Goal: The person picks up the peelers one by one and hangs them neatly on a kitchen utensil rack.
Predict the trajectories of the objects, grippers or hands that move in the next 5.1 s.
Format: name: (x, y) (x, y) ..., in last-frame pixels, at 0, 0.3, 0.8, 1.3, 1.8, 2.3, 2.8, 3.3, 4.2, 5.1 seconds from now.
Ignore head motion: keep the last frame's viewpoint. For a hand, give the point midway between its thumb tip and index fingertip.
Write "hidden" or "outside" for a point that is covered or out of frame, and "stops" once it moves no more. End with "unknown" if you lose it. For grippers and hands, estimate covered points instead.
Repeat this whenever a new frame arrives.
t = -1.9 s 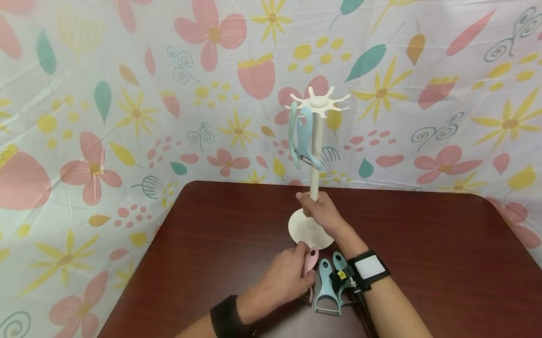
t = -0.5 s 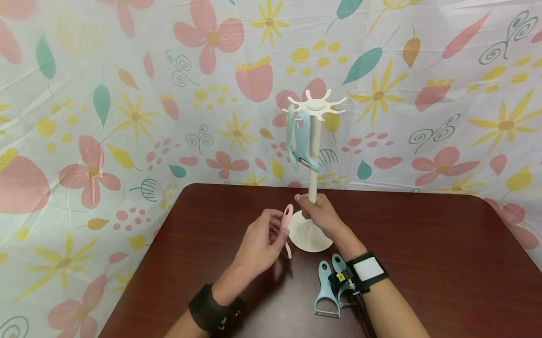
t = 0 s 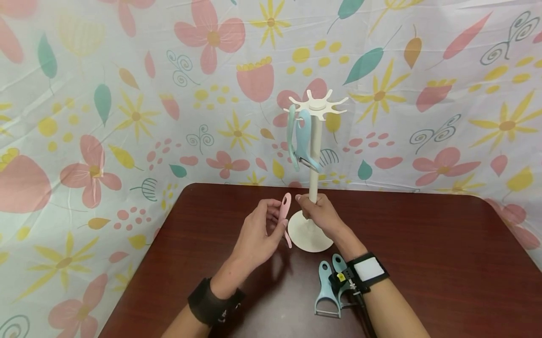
pink peeler: (284, 211) (283, 202) (280, 187) (279, 166) (280, 148) (279, 130) (282, 118) (286, 116) (289, 121) (288, 124)
left hand: (291, 214) (291, 204) (288, 188) (285, 171) (287, 152) (287, 135) (288, 124) (292, 118) (296, 120) (294, 123)

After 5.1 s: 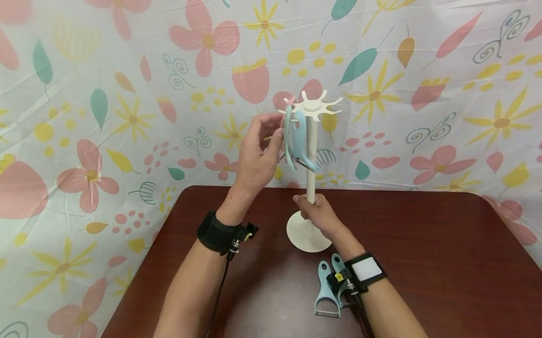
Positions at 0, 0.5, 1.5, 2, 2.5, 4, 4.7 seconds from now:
left hand: (289, 124) (284, 131) (287, 166) (324, 178) (337, 178) (327, 179) (327, 178)

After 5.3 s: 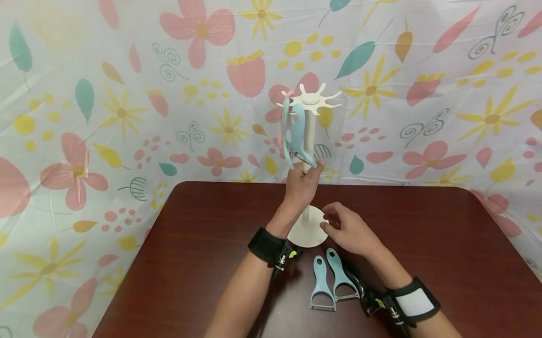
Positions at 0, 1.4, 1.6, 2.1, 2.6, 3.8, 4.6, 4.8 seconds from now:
black peeler: (358, 282) (360, 280) (361, 280) (363, 278) (363, 275) (348, 247) (336, 221) (334, 214)
right hand: (331, 217) (372, 277) (372, 279) (372, 283) (375, 282) (357, 250) (343, 223) (341, 217)

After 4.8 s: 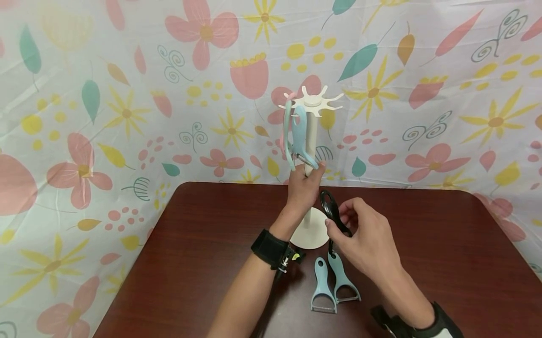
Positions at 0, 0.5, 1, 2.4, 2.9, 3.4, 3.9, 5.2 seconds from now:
black peeler: (335, 215) (333, 198) (337, 184) (329, 150) (326, 141) (321, 138) (319, 138) (315, 138)
left hand: (327, 175) (326, 175) (326, 175) (325, 175) (325, 175) (326, 175) (325, 176) (334, 165)
right hand: (343, 219) (344, 202) (346, 189) (340, 154) (336, 147) (332, 143) (331, 143) (348, 177)

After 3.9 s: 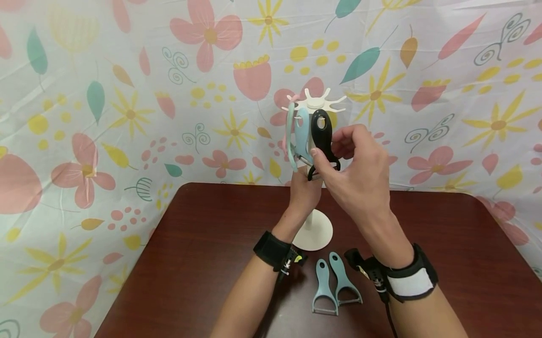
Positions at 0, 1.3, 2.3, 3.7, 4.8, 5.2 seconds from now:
left hand: (327, 177) (336, 167) (335, 170) (334, 171) (330, 173) (329, 173)
right hand: (334, 145) (350, 179) (355, 215) (350, 261) (350, 274) (351, 275)

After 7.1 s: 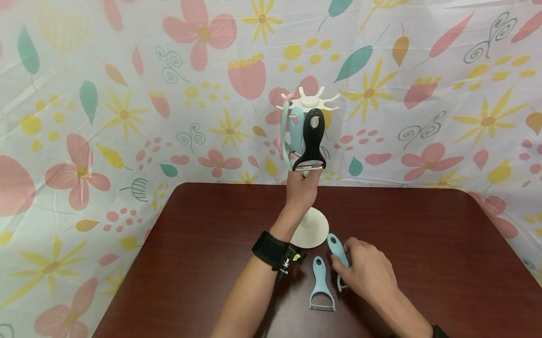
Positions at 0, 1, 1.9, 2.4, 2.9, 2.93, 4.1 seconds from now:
light blue peeler: (340, 253) (339, 244) (335, 236) (333, 232) (333, 227) (333, 227) (334, 214)
right hand: (349, 256) (348, 248) (343, 240) (342, 237) (342, 233) (342, 232) (344, 220)

